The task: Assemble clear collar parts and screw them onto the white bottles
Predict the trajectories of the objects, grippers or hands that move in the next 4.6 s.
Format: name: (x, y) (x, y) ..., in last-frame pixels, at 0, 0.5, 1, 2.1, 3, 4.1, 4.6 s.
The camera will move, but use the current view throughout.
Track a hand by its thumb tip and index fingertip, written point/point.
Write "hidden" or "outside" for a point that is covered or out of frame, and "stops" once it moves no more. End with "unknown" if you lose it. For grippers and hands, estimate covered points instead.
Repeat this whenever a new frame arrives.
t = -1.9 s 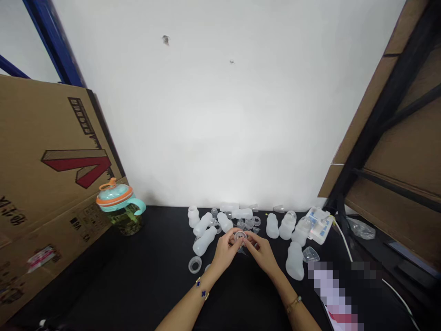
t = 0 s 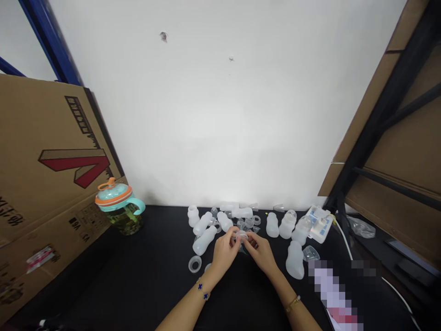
right hand: (244, 239)/(242, 237) (243, 239)/(241, 241) (243, 240)/(242, 245) (246, 236)/(245, 243) (243, 239)/(242, 242) (243, 240)/(244, 245) (243, 240)/(245, 247)

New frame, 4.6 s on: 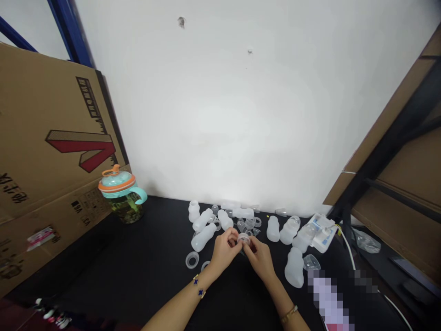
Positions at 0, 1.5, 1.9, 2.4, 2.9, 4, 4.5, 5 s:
right hand: (243, 241)/(244, 248) (243, 240)/(245, 249) (242, 241)/(242, 244) stops

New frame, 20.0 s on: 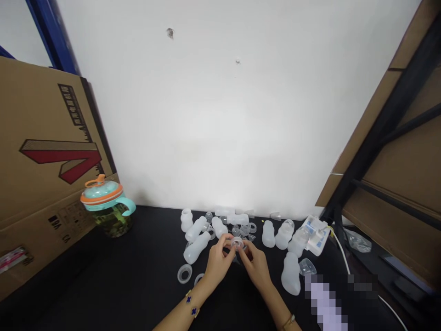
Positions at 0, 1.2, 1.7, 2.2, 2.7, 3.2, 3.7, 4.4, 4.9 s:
left hand: (237, 244)/(235, 240) (236, 245)/(238, 245) (237, 247)/(239, 249) (237, 247)/(238, 250) (237, 247)/(238, 251) (237, 246)/(238, 249) (236, 243)/(236, 243) (236, 243)/(237, 244) (238, 246)/(238, 248)

